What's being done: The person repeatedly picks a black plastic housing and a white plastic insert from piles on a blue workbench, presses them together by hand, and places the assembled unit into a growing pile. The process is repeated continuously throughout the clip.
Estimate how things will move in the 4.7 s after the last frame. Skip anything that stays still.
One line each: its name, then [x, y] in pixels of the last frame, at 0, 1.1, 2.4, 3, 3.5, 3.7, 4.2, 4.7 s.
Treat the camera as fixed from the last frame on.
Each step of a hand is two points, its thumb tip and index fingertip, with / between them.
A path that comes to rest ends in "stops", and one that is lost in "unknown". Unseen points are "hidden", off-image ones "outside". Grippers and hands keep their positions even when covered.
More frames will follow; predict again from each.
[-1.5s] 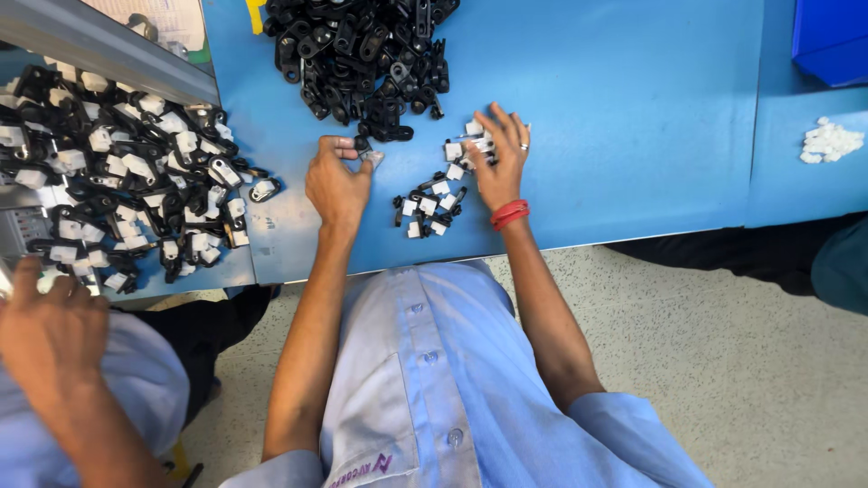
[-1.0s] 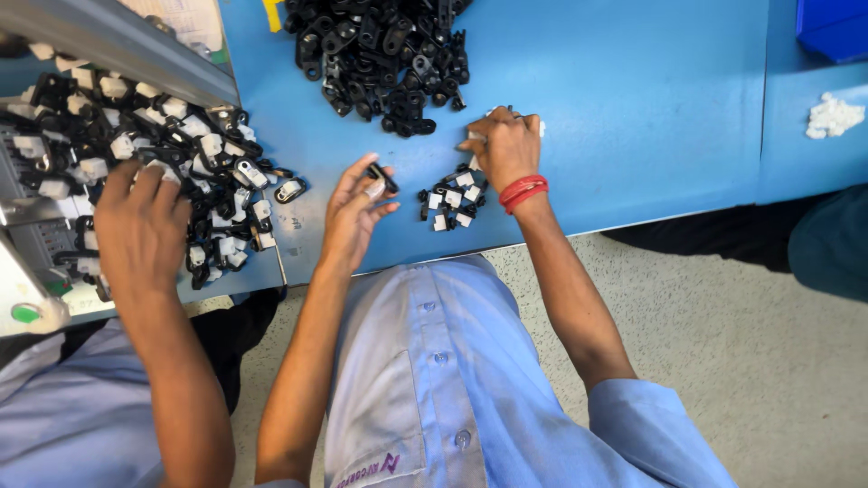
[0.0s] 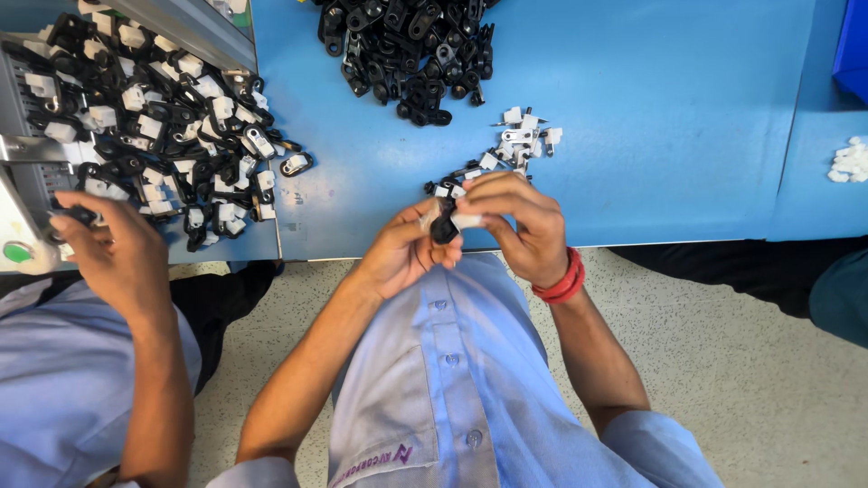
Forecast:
black plastic housing: [443, 222] [428, 213] [446, 207] [430, 215] [446, 225] [495, 220] [568, 217] [474, 230]
white plastic insert: [465, 220] [466, 225] [469, 227] [468, 225] [459, 248] [501, 245] [565, 242] [485, 234]
left hand: [432, 205]/[450, 213] [448, 253]/[438, 231] [441, 242]/[443, 229] [419, 227]/[436, 222] [441, 223]/[456, 217] [461, 241]/[480, 215] [505, 243]/[517, 220] [437, 248]/[457, 220]
right hand: [474, 212]/[466, 204] [477, 235]/[473, 209] [466, 242]/[491, 222] [463, 227]/[483, 216] [447, 286]/[473, 244] [470, 279]/[501, 239] [503, 274]/[539, 227] [487, 255]/[497, 209]

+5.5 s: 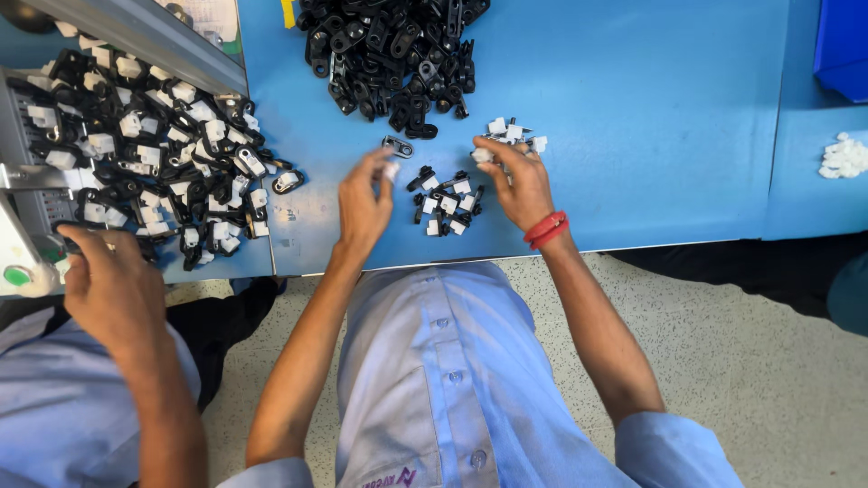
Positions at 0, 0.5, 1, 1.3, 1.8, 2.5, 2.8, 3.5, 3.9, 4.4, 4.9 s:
black plastic housing: [397, 146] [435, 199] [432, 250] [458, 251] [455, 235] [487, 226] [467, 230] [447, 248] [439, 258] [452, 254] [478, 245]
white plastic insert: [481, 155] [455, 200] [457, 245] [459, 238] [463, 238] [496, 237] [475, 243] [477, 250] [456, 279] [462, 277] [487, 266]
left hand: [391, 174]/[392, 148] [432, 209]/[434, 179] [422, 222]/[451, 239] [436, 250]/[425, 233] [442, 250]/[446, 246] [464, 241]/[474, 231] [455, 245]/[455, 242] [428, 238]/[439, 240] [444, 254]/[439, 247] [446, 247]/[447, 237] [455, 244]/[462, 205]
right hand: [481, 167]/[476, 144] [464, 204]/[459, 182] [464, 241]/[451, 231] [469, 241]/[452, 224] [450, 256]/[462, 234] [479, 249]/[514, 227] [456, 256]/[489, 230] [449, 254]/[476, 231] [440, 299]/[459, 255] [450, 297]/[472, 254] [468, 290]/[495, 231]

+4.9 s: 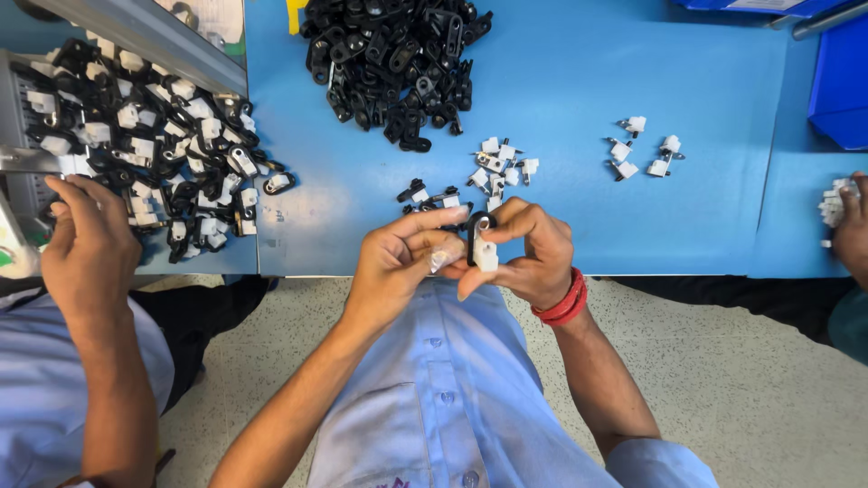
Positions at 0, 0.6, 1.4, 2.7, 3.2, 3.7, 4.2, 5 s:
black plastic housing: [479, 233] [430, 164] [419, 162] stops
white plastic insert: [486, 255] [424, 173] stops
black plastic housing: [415, 144] [415, 144] [419, 139] [418, 192] [431, 207] [422, 249] [414, 217] [385, 220]
white plastic insert: [479, 178] [479, 178] [479, 178] [440, 210] [450, 217] [441, 249] [436, 225] [418, 223]
left hand: [451, 245]/[461, 208] [373, 242]/[366, 211] [423, 151]/[428, 140] [429, 218]/[423, 191] [431, 240]/[422, 211] [428, 266]/[428, 251] [421, 247]/[418, 229] [421, 248]/[420, 226]
right hand: [461, 291]/[492, 235] [472, 184]/[458, 162] [502, 174]/[495, 165] [447, 227]/[462, 210] [452, 235]/[457, 211] [462, 259]/[447, 243] [451, 246]/[450, 211] [440, 245]/[443, 207]

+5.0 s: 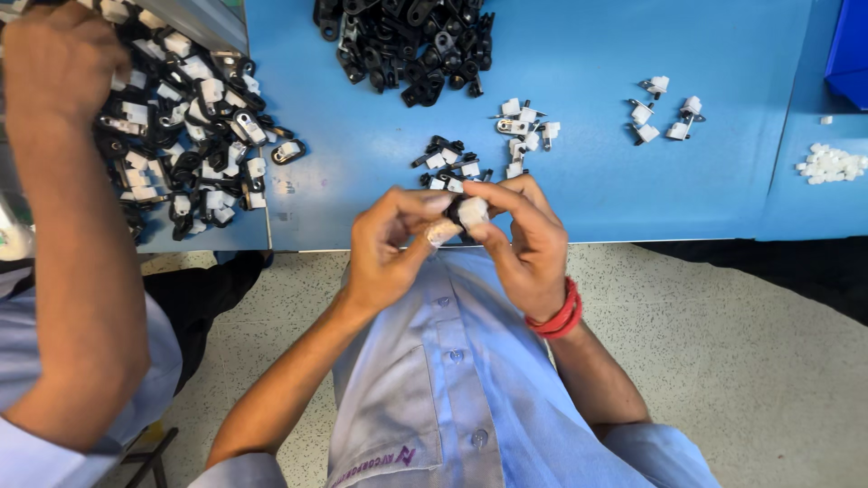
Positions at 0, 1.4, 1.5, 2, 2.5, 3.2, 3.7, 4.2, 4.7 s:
black plastic housing: [458, 216] [470, 230] [473, 243] [490, 233] [495, 195] [440, 155] [440, 173] [454, 181] [439, 186]
white plastic insert: [472, 213] [485, 248] [488, 269] [498, 259] [511, 201] [445, 151] [450, 172] [464, 178] [452, 183]
black plastic housing: hidden hidden hidden hidden hidden [452, 86] [452, 86] [452, 86] [429, 89]
white plastic insert: [647, 133] [647, 133] [647, 133] [647, 133] [647, 133] [632, 142] [569, 181] [533, 186] [528, 191]
left hand: [443, 231]/[443, 209] [453, 225]/[456, 225] [463, 237]/[464, 236] [477, 249]/[487, 226] [458, 216]/[468, 180] [418, 184]/[408, 160] [420, 199]/[408, 166] [425, 194]/[424, 165] [416, 108]/[414, 63]
right hand: [466, 229]/[470, 189] [465, 280]/[497, 235] [463, 296]/[486, 247] [465, 291]/[499, 242] [481, 222]/[487, 180] [624, 139]/[643, 139] [565, 179]/[563, 175] [524, 182]/[523, 176] [520, 190]/[521, 182]

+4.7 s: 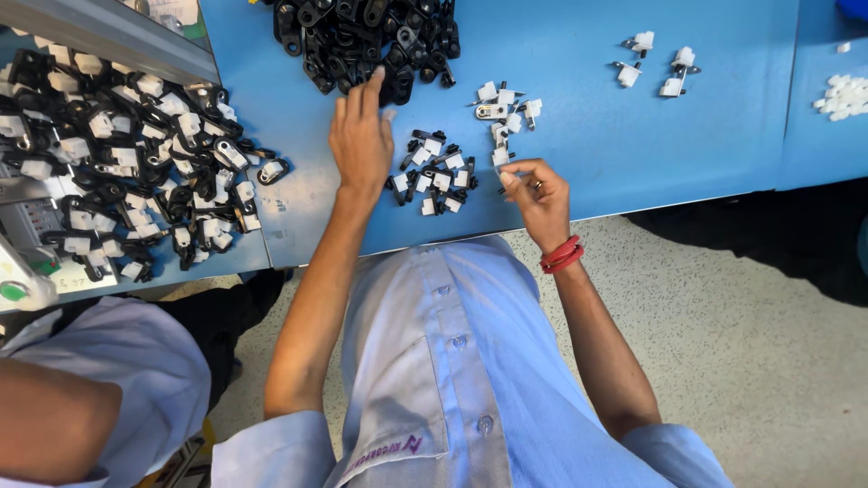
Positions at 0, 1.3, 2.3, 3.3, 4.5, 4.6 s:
black plastic housing: [391, 92] [427, 249] [477, 209] [463, 206] [478, 200] [457, 195]
white plastic insert: [509, 178] [450, 249] [488, 220] [480, 224] [488, 221] [480, 204]
left hand: [388, 112]/[376, 69] [425, 241]/[458, 245] [469, 225]/[480, 217] [446, 215]/[450, 203] [451, 219]/[462, 190] [439, 210]/[451, 183]
right hand: [504, 177]/[505, 169] [459, 249]/[441, 226] [479, 224]/[499, 198] [459, 242]/[489, 216] [463, 251]/[492, 201] [466, 225]/[478, 185]

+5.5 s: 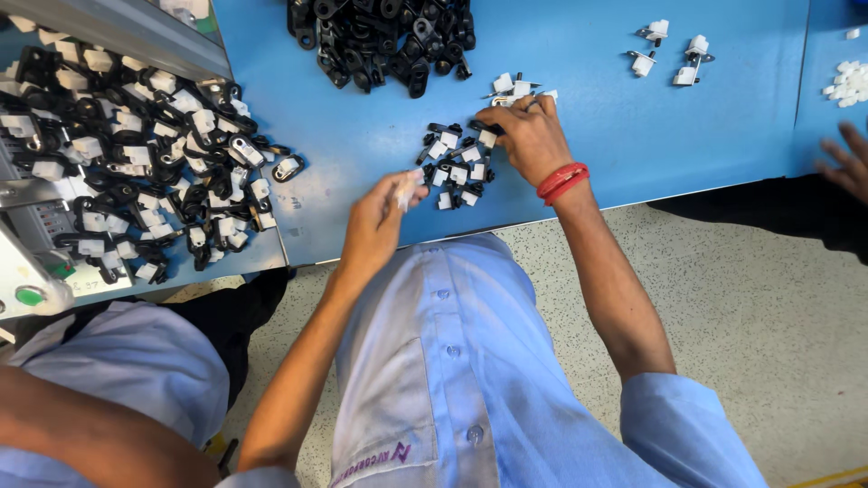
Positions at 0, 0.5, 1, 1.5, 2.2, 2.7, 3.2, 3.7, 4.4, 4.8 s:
black plastic housing: [486, 127] [464, 129] stops
white plastic insert: [487, 138] [467, 139] stops
black plastic housing: [418, 81] [416, 81] [387, 168] [414, 218] [381, 206] [388, 225] [396, 218] [380, 229] [413, 212] [421, 209]
white plastic insert: hidden hidden [496, 151] [451, 215] [427, 209] [428, 235] [441, 240] [426, 247] [441, 229] [447, 226]
left hand: [404, 192]/[418, 170] [416, 86]/[406, 66] [381, 171]/[379, 141] [422, 230]/[422, 202] [435, 237]/[419, 219] [442, 227]/[444, 220] [431, 219]/[433, 218] [433, 222]/[432, 214] [433, 219]/[442, 195] [435, 209]/[446, 185]
right hand: [501, 140]/[483, 115] [500, 147]/[474, 118] [499, 163]/[491, 145] [459, 230]/[464, 206] [451, 219]/[450, 196] [436, 248]/[460, 220] [447, 230]/[463, 227] [434, 271]/[452, 224] [438, 259]/[461, 210] [437, 252]/[466, 205]

